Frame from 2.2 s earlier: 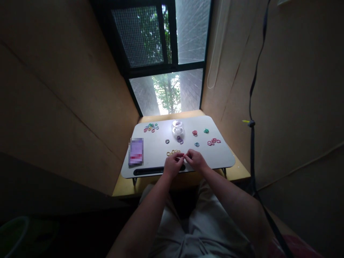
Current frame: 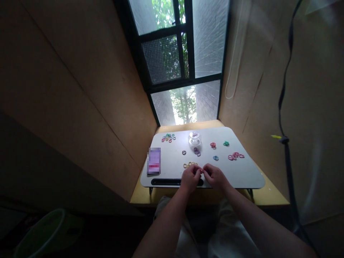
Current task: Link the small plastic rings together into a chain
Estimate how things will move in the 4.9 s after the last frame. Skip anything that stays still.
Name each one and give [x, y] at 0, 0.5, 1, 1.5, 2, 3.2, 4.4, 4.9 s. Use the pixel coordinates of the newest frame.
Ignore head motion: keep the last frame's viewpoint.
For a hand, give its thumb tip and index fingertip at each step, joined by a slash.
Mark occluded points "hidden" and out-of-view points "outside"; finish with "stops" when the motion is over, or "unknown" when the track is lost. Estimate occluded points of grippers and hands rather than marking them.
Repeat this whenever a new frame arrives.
left hand: [200, 170]/[201, 171] [200, 171]/[202, 171] [201, 172]/[203, 169] [203, 171]/[203, 167] [203, 171]/[205, 168] [202, 177]/[207, 171] [202, 172]/[201, 170] [204, 174]/[204, 170]

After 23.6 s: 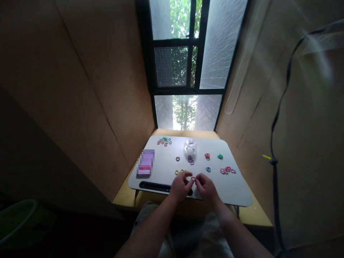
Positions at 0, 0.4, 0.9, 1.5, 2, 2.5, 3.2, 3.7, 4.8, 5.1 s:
small red ring: [193, 179] [193, 180] [193, 179] [194, 179] [198, 167] [207, 156] stops
left hand: [193, 178]/[192, 175] [192, 180]/[191, 182] [193, 179]/[190, 182] [191, 178]/[191, 179] [192, 178]/[191, 178] [191, 177]/[191, 178] [191, 178]/[191, 178] [191, 179]/[190, 180] [164, 146]/[165, 144] [167, 144]/[167, 145]
right hand: [194, 179]/[195, 182] [194, 179]/[195, 183] [195, 180]/[196, 184] [195, 178]/[196, 181] [199, 167]/[200, 170] [206, 154]/[209, 157] [205, 154]/[210, 157] [208, 153]/[210, 155] [198, 178]/[199, 180] [198, 177]/[199, 180]

